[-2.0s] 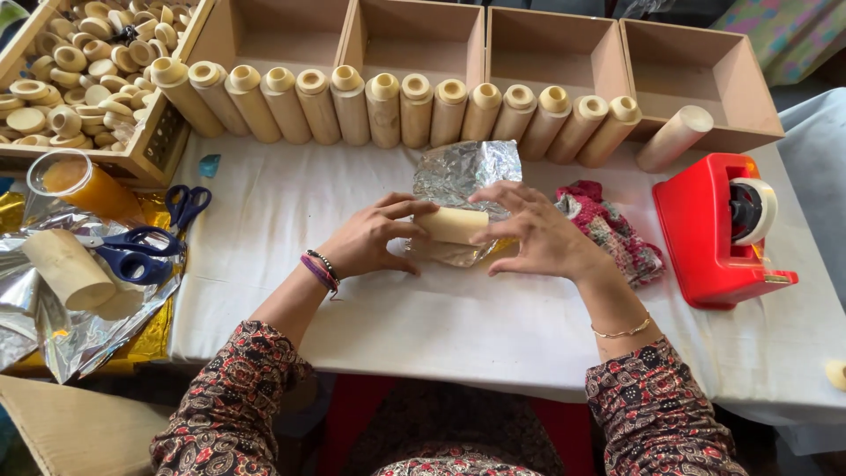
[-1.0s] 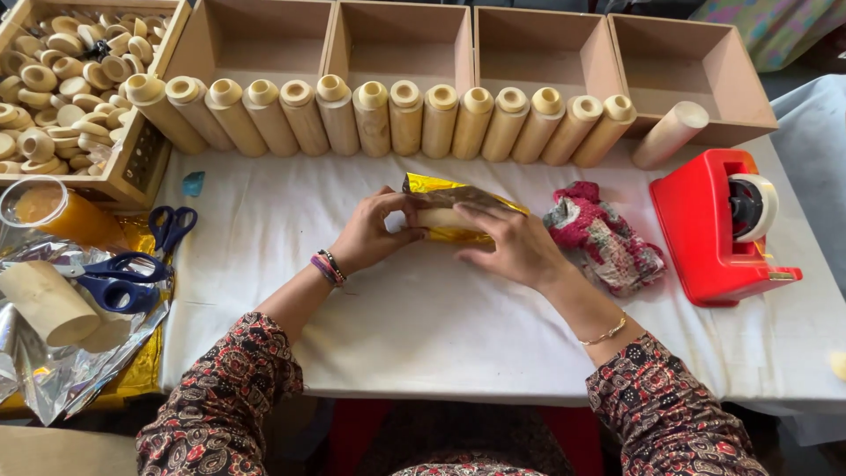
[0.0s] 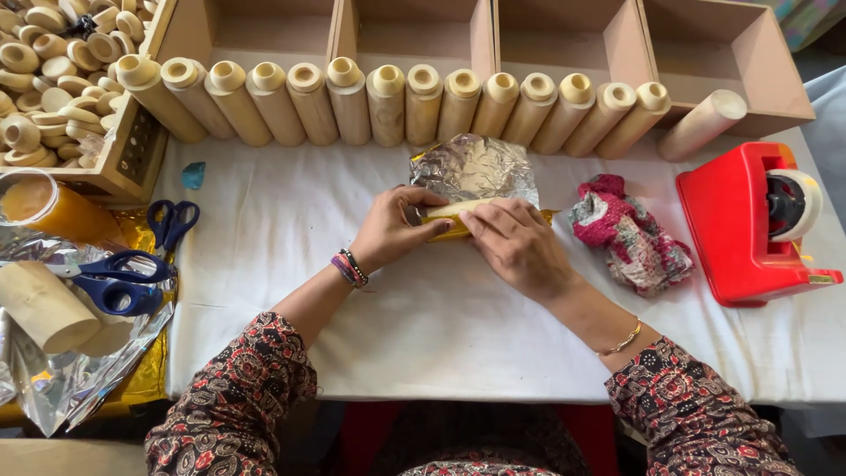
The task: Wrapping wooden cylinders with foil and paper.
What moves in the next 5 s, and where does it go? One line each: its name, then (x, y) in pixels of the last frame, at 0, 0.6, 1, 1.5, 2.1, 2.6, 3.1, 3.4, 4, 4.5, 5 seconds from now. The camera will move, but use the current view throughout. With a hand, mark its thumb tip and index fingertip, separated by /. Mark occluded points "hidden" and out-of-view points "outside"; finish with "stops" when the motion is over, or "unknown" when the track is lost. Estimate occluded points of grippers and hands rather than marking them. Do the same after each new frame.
pale wooden cylinder: (453, 210) (470, 216) (464, 217) (457, 226) (474, 223) (454, 219) (461, 219) (469, 215) (470, 217) (473, 214) (482, 218)
gold and silver foil sheet: (472, 182) (485, 199) (484, 204) (478, 197) (482, 198) (459, 211) (461, 216) (469, 215) (470, 217) (473, 214) (482, 218)
left hand: (448, 225)/(443, 204) (444, 228)/(443, 212) (442, 225)/(442, 214) (437, 205)/(433, 210) (458, 241)/(464, 210) (451, 226)/(450, 189) (456, 239)/(448, 207) (465, 247)/(471, 195) (470, 238)/(470, 200) (466, 237)/(466, 201) (478, 246)/(472, 211)
right hand: (475, 243)/(464, 214) (514, 246)/(507, 186) (572, 179)/(577, 167) (480, 252)/(470, 214) (490, 237)/(473, 202) (480, 223)/(462, 201) (471, 245)/(469, 203) (486, 230)/(478, 190) (489, 233)/(479, 195) (490, 222)/(485, 190) (507, 238)/(489, 194)

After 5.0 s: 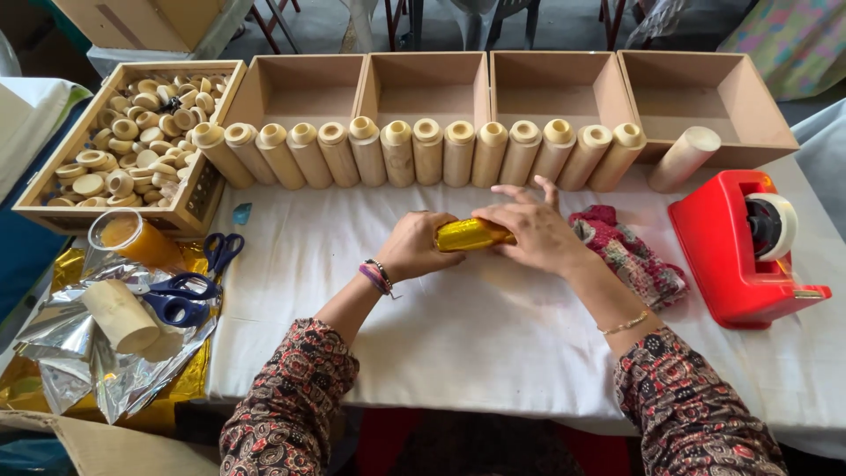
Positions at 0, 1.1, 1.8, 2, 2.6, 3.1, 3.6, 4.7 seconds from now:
pale wooden cylinder: (469, 234) (467, 209) (503, 219) (498, 217) (472, 225) (467, 239) (467, 247) (467, 251)
gold and silver foil sheet: (469, 234) (479, 204) (519, 207) (513, 202) (472, 225) (462, 234) (464, 242) (467, 249)
left hand: (464, 257)/(459, 228) (456, 242)/(448, 206) (491, 270)/(449, 180) (492, 270)/(444, 184) (461, 252)/(469, 204) (455, 228)/(458, 217) (455, 223)/(456, 222) (468, 244)/(466, 230)
right hand: (495, 252)/(475, 214) (562, 187)/(560, 183) (495, 255)/(484, 218) (487, 273)/(480, 220) (466, 255)/(478, 219) (462, 263)/(475, 212) (460, 274)/(460, 239) (461, 266)/(480, 212)

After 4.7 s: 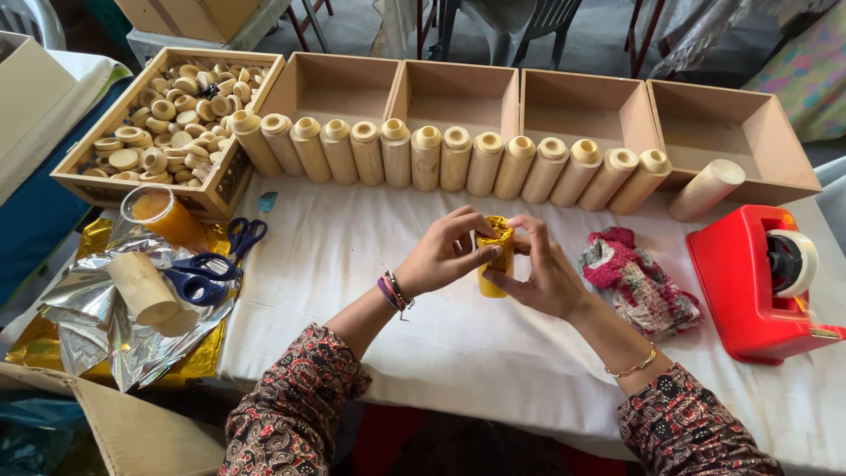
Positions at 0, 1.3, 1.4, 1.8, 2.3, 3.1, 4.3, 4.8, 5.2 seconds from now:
pale wooden cylinder: (494, 260) (498, 263) (493, 262) (491, 247) (491, 247) (501, 251) (499, 255) (498, 250) (506, 239)
gold and silver foil sheet: (494, 258) (498, 260) (493, 259) (491, 247) (491, 247) (501, 251) (499, 255) (498, 250) (506, 239)
small round wooden cap: hidden hidden hidden hidden (227, 72) (494, 237) (501, 243) (501, 236) (516, 214)
left hand: (498, 253)/(495, 239) (496, 258)/(498, 246) (494, 257)/(494, 246) (191, 106)/(186, 108) (237, 77)/(225, 51) (498, 244)/(494, 231) (515, 248)/(525, 239) (498, 228)/(524, 235) (505, 250)/(511, 209)
right hand: (487, 275)/(511, 223) (487, 273)/(499, 233) (485, 273)/(497, 232) (484, 269)/(511, 201) (484, 276)/(513, 206) (489, 281)/(511, 218) (486, 281)/(518, 213) (490, 277)/(525, 204) (499, 260)/(546, 184)

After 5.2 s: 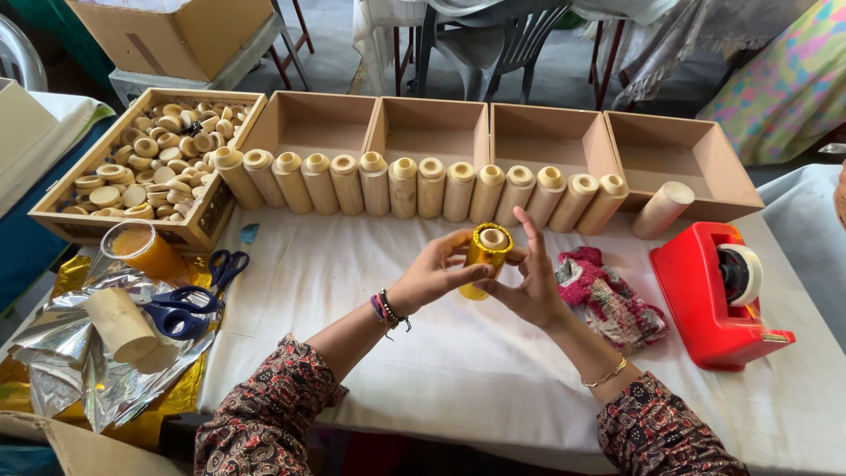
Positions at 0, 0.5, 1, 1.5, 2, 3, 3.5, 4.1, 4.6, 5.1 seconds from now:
pale wooden cylinder: (484, 262) (501, 239) (500, 270) (468, 235) (399, 107) stops
gold and silver foil sheet: (484, 262) (501, 239) (500, 270) (468, 235) (399, 107) stops
small round wooden cap: (492, 238) (528, 215) (526, 245) (449, 149) (398, 85) stops
pale wooden cylinder: (664, 210) (664, 210) (664, 210) (664, 210) (664, 210) (664, 210) (664, 210) (664, 223) (463, 267) (468, 271)
pink and white knitted cloth: (611, 299) (611, 299) (611, 299) (611, 299) (611, 299) (611, 299) (611, 299) (611, 299) (611, 299) (604, 280)
left hand: (483, 273)/(487, 233) (491, 275)/(492, 251) (476, 304)/(493, 288) (427, 245)/(488, 269) (459, 293)/(473, 260) (454, 293)/(463, 277) (486, 371)/(504, 323) (469, 361)/(475, 318) (323, 227)/(314, 211) (462, 284)/(461, 246)
right hand: (478, 283)/(519, 209) (496, 255)/(512, 213) (515, 309)/(513, 227) (491, 252)/(473, 211) (392, 110)/(392, 83) (385, 69)/(390, 7) (623, 186)/(638, 155) (674, 201)/(679, 187) (473, 286)/(490, 256) (579, 302)/(571, 271)

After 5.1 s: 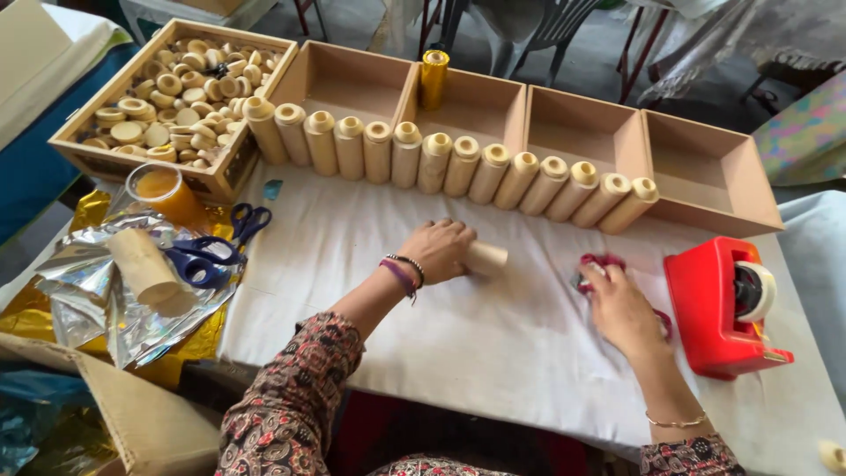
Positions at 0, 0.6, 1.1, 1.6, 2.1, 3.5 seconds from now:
pale wooden cylinder: (478, 258) (549, 261) (479, 271) (480, 267) (479, 264) (561, 228)
pink and white knitted cloth: (611, 282) (570, 272) (632, 294) stops
gold and silver foil sheet: hidden hidden hidden hidden outside (503, 277)
left hand: (471, 270)/(475, 232) (551, 257)/(559, 245) (487, 223)/(466, 217) unknown
right hand: (583, 300)/(580, 269) (571, 223)/(567, 224) (495, 284)/(500, 232) (473, 285)/(475, 248) (470, 281)/(473, 247) (524, 270)/(541, 216)

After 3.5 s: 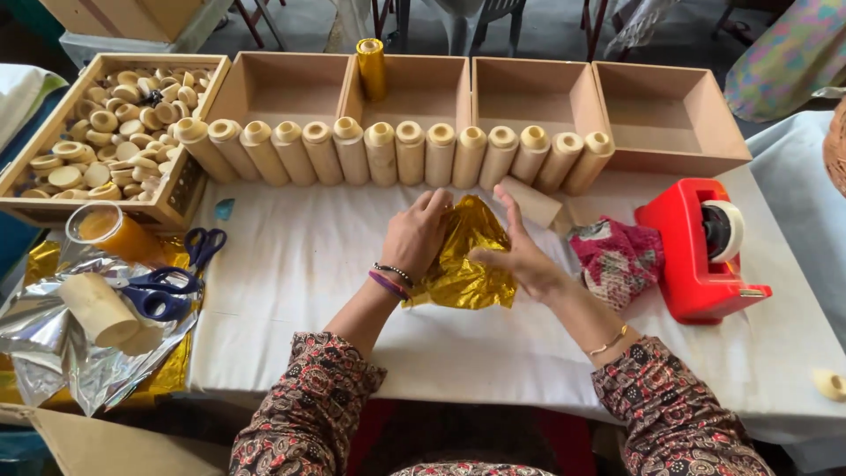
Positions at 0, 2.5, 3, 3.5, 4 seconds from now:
gold and silver foil sheet: (465, 258) (463, 313) (466, 252) (452, 233) (447, 250)
left hand: (447, 214)/(446, 201) outside (443, 343)/(451, 329) (460, 268)/(445, 216) (449, 231)/(445, 198)
right hand: (484, 248)/(497, 189) (484, 319)/(476, 277) (485, 250)/(488, 210) (455, 244)/(451, 201) (453, 276)/(461, 225)

